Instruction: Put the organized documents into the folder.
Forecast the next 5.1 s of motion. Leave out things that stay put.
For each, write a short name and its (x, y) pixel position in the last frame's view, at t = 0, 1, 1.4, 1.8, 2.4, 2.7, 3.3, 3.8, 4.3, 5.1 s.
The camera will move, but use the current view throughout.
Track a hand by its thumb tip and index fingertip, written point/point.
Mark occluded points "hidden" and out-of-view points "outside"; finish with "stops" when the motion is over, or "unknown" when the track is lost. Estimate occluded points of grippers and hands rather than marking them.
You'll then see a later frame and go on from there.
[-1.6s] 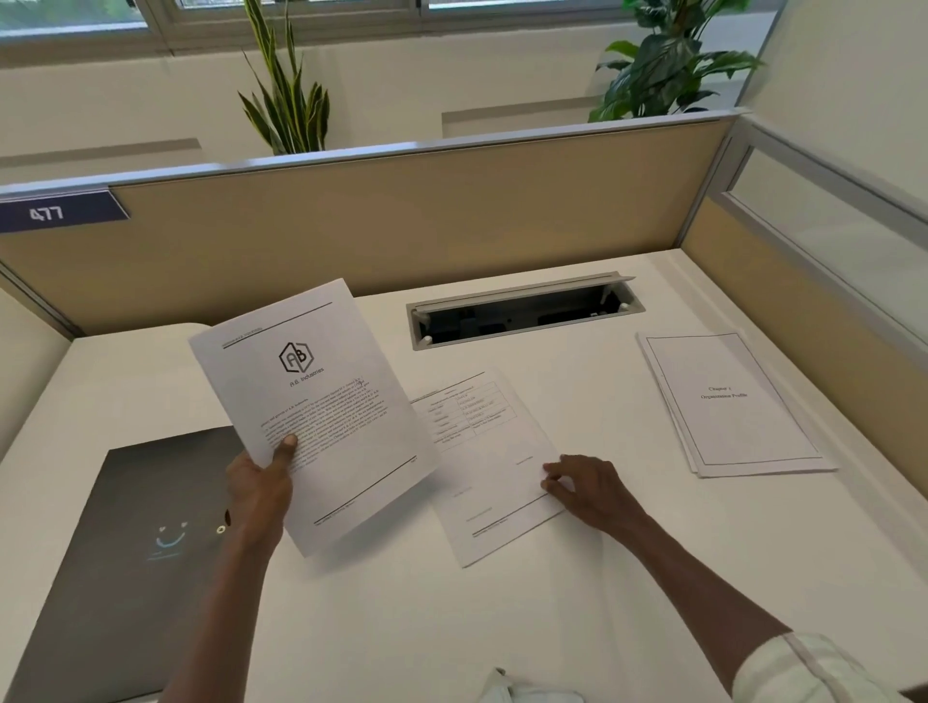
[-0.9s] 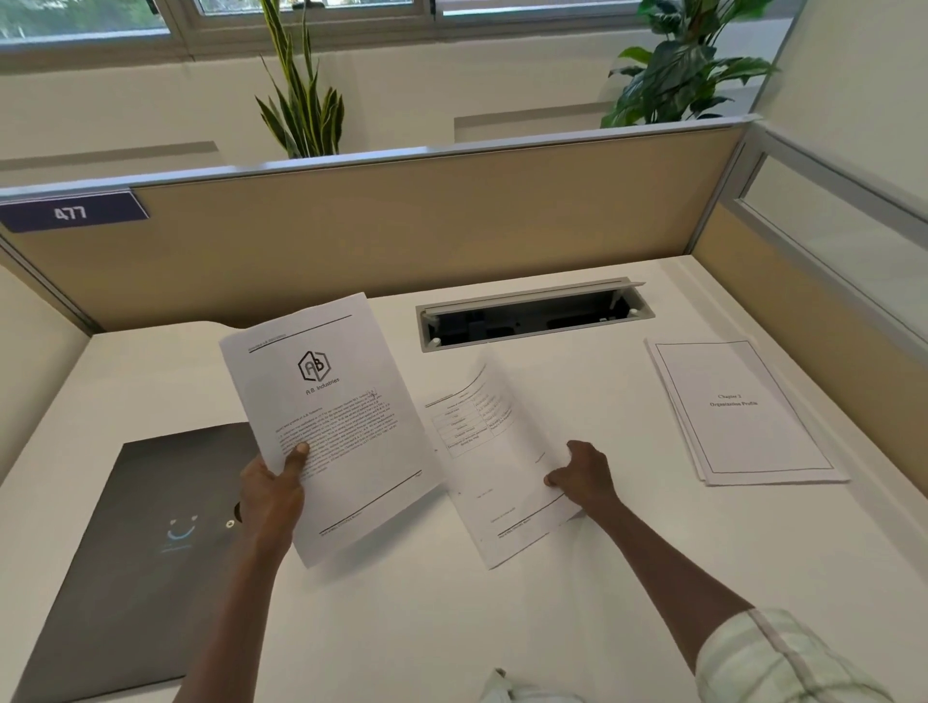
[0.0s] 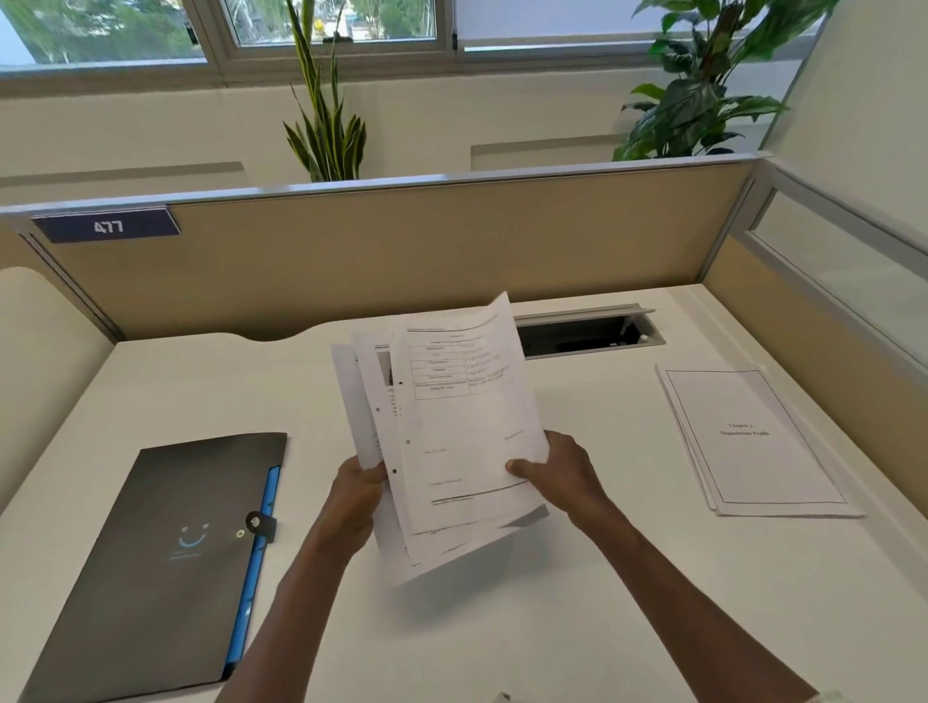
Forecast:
papers with printed table form: (467, 423) (467, 418) (471, 450) (485, 469) (629, 466) (720, 429) (754, 433) (724, 437) (687, 461) (654, 430)
left hand: (401, 457)/(410, 453) (438, 433)/(421, 412) (448, 440)/(433, 419) (461, 485)/(447, 464) (553, 469)/(555, 491) (648, 438)/(665, 445) (695, 436)/(694, 437) (677, 436)/(652, 440) (628, 458)/(618, 472) (610, 420)/(604, 407)
right hand: (509, 461)/(523, 444) (512, 439)/(525, 410) (502, 440)/(518, 415) (521, 492)/(530, 470) (669, 487)/(690, 465) (765, 453)/(776, 442) (794, 451)/(816, 441) (751, 459)/(787, 452) (721, 485)/(720, 470) (679, 440)/(686, 414)

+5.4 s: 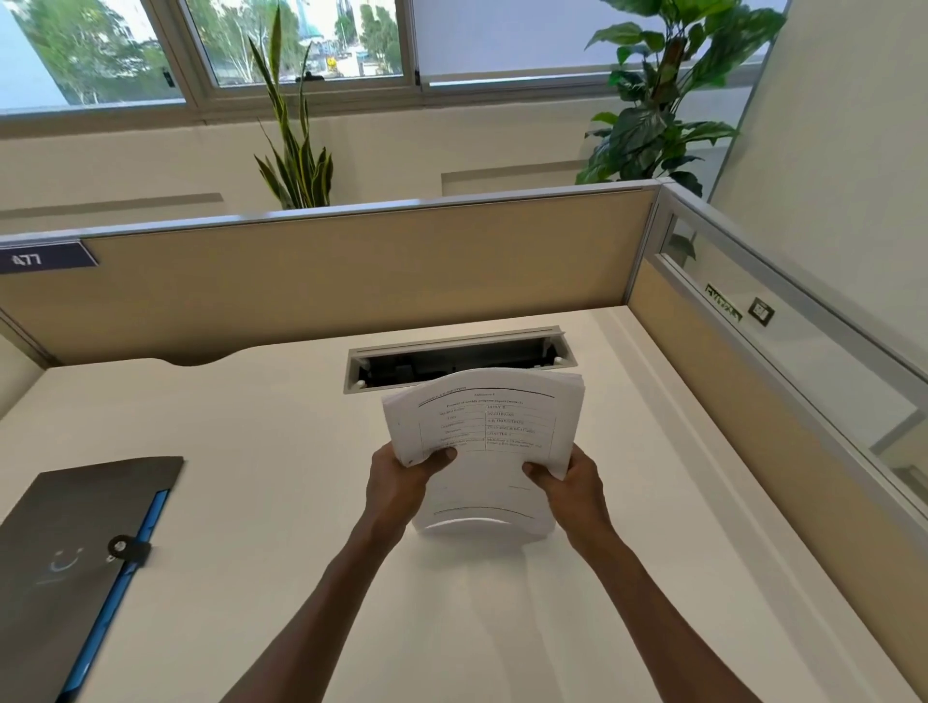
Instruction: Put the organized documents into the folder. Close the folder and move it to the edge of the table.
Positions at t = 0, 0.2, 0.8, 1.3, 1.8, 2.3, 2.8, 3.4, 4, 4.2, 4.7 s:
papers with printed table form: (483, 457) (482, 464) (477, 464) (485, 502) (487, 506) (479, 504) stops
dark gray folder with blue dividers: (61, 578) (61, 578) (61, 578) (61, 578) (61, 578) (61, 578) (88, 575) (124, 566) (259, 549) (261, 544) (270, 541)
left hand: (451, 453)/(441, 430) (445, 472)/(438, 453) (441, 486)/(436, 473) (431, 515)/(440, 508) (430, 526)/(429, 528) (344, 524)/(343, 517) (139, 555)/(118, 549) (124, 534)/(140, 542) (219, 475)/(234, 476) (220, 488)/(211, 477) (245, 534)/(211, 484)
right hand: (524, 467)/(533, 441) (520, 484)/(528, 457) (527, 493)/(535, 479) (530, 518)/(545, 495) (559, 511)/(560, 510) (536, 504)/(561, 485) (435, 528)/(450, 495) (313, 537)/(308, 522) (244, 503)/(238, 517) stops

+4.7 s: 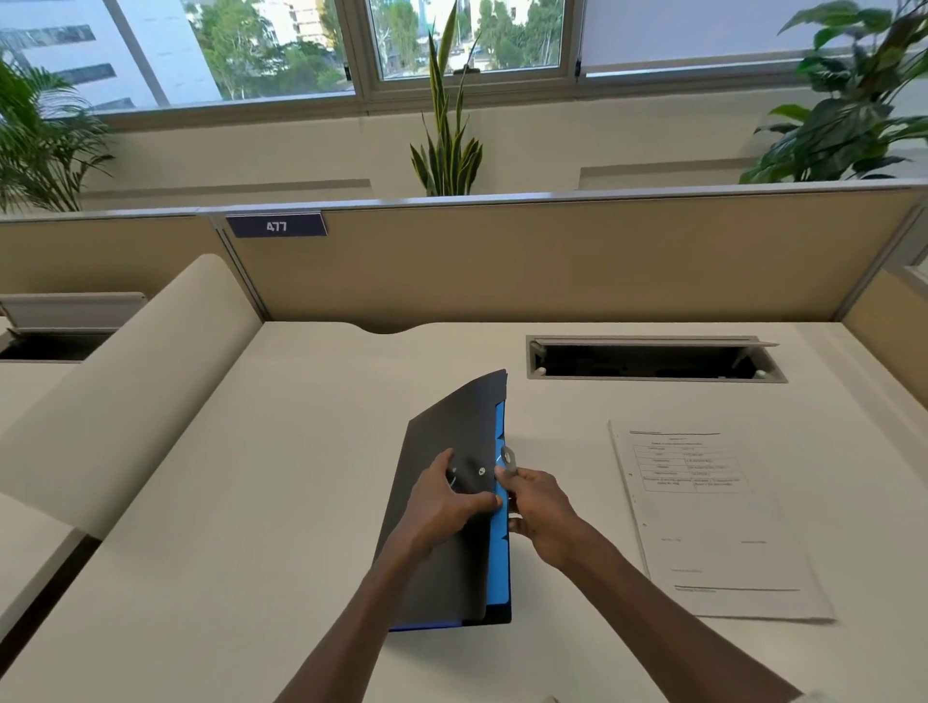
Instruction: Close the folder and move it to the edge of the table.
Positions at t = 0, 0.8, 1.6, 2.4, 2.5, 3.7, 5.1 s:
papers with printed table form: (706, 512) (706, 512) (706, 512) (705, 518) (697, 515) (589, 461) (525, 494)
dark gray folder with blue dividers: (444, 507) (461, 517) (475, 518) (472, 520) (473, 521) (471, 519) (489, 509)
left hand: (498, 498)/(451, 445) (493, 492)/(489, 501) (509, 499)/(516, 515) (508, 494)/(510, 501) (505, 493)/(507, 499) (493, 466)/(502, 484) (501, 460)/(500, 448)
right hand: (498, 468)/(486, 477) (550, 488)/(577, 482) (729, 529)/(812, 535) (750, 515)/(759, 536) (743, 521)/(742, 537) (634, 447)/(632, 454) (541, 491)/(546, 511)

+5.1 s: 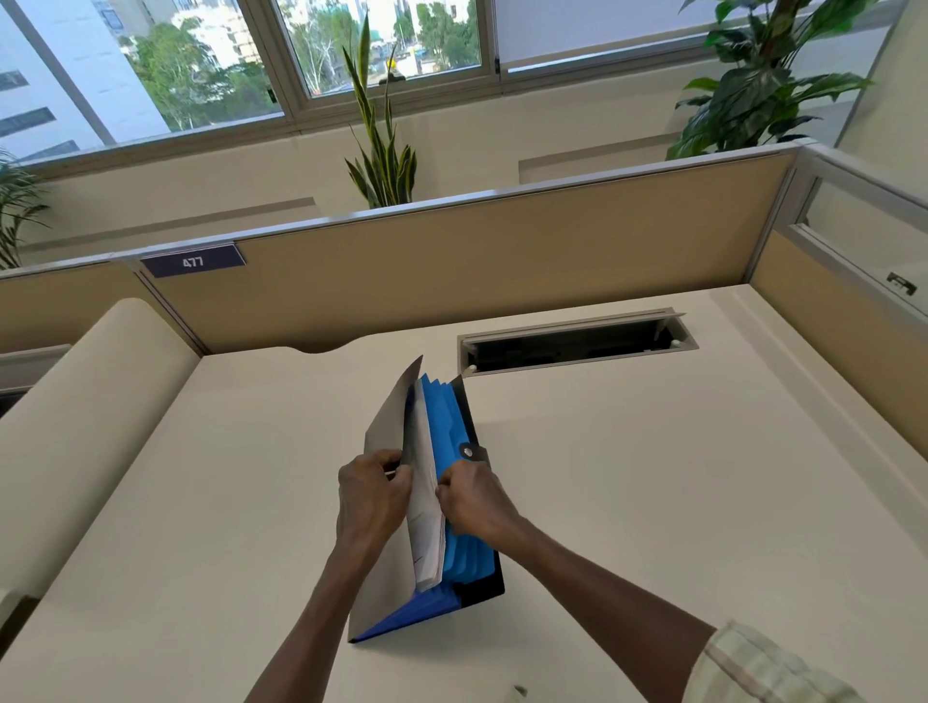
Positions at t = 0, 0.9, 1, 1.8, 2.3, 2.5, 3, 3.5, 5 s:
dark gray folder with blue dividers: (416, 510) (426, 513) (427, 518) (426, 520) (424, 521) (424, 521) (422, 523) (387, 486) (394, 384)
left hand: (401, 464)/(403, 452) (474, 494)/(474, 501) (468, 512)/(453, 487) (470, 551)/(445, 506) (470, 552)/(444, 506) (446, 552)/(435, 514) (381, 574)/(349, 561) (351, 538)/(325, 516) (361, 410)/(341, 401)
right hand: (445, 488)/(450, 506) (512, 476)/(513, 493) (510, 484)/(513, 503) (479, 505)/(481, 509) (476, 513)/(476, 512) (490, 514)/(492, 503) (471, 579)/(497, 557) (440, 531)/(454, 519) (431, 410)/(449, 396)

